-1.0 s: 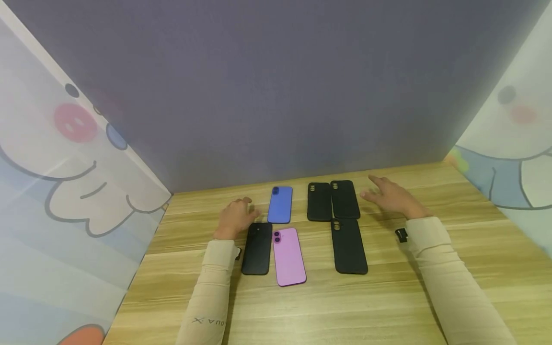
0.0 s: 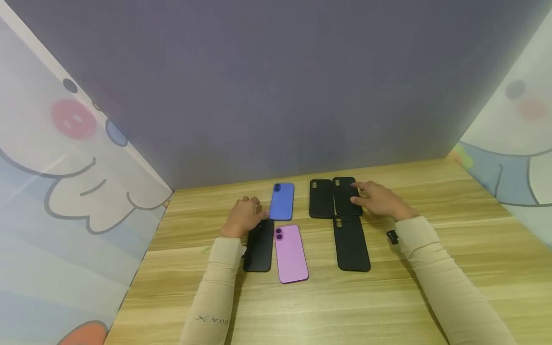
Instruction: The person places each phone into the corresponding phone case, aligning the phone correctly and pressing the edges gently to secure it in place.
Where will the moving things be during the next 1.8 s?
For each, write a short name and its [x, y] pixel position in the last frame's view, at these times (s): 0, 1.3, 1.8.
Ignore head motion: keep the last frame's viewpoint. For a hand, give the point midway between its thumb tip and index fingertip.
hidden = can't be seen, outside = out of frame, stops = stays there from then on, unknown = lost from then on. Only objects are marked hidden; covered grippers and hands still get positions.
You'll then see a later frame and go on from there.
left hand: [262, 210] [273, 217] [281, 215]
right hand: [354, 193] [350, 197] [346, 202]

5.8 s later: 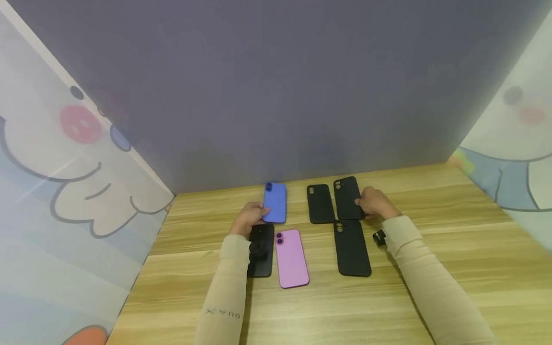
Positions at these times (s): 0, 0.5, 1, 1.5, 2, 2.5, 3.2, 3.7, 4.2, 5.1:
blue phone: [275, 202] [274, 201] [274, 201] [276, 198] [279, 195] [282, 193] [285, 192] [286, 192] [290, 192] [292, 193]
black phone case: [348, 198] [348, 198] [347, 196] [346, 192] [343, 191] [340, 189] [337, 187] [337, 186] stops
left hand: [265, 210] [267, 212] [266, 212] [269, 208] [273, 207] [273, 206] [276, 205] [280, 204] [283, 204] [285, 204]
right hand: [361, 205] [363, 206] [362, 202] [358, 197] [355, 195] [352, 194] [350, 192] [349, 189] stops

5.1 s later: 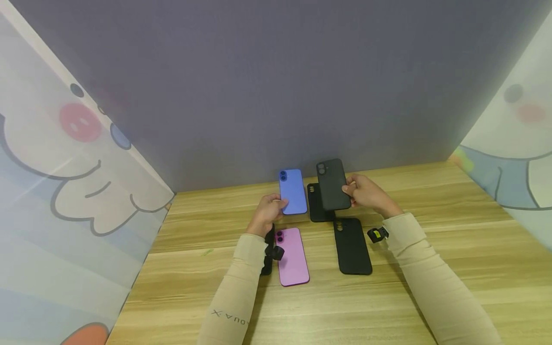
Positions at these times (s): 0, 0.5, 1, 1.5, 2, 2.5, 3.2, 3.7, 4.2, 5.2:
blue phone: [292, 192] [295, 192] [296, 192] [299, 192] [300, 192] [301, 193] [303, 193] [305, 192] stops
black phone case: [333, 185] [332, 184] [329, 184] [327, 186] [324, 187] [324, 190] stops
left hand: [286, 203] [287, 203] [289, 203] [292, 203] [292, 203] [294, 203] [296, 203] [298, 203] [299, 204] [302, 204]
right hand: [345, 187] [344, 186] [341, 188] [339, 188] [337, 190] [335, 192] [333, 196] stops

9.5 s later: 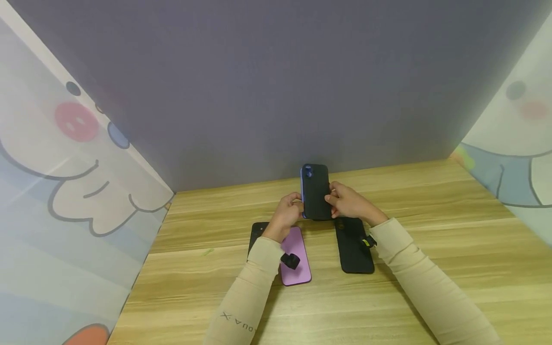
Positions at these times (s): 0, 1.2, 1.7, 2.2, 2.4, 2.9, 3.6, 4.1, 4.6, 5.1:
left hand: [308, 208] [309, 207] [310, 206] [311, 205] [310, 204] [311, 199] [317, 199] stops

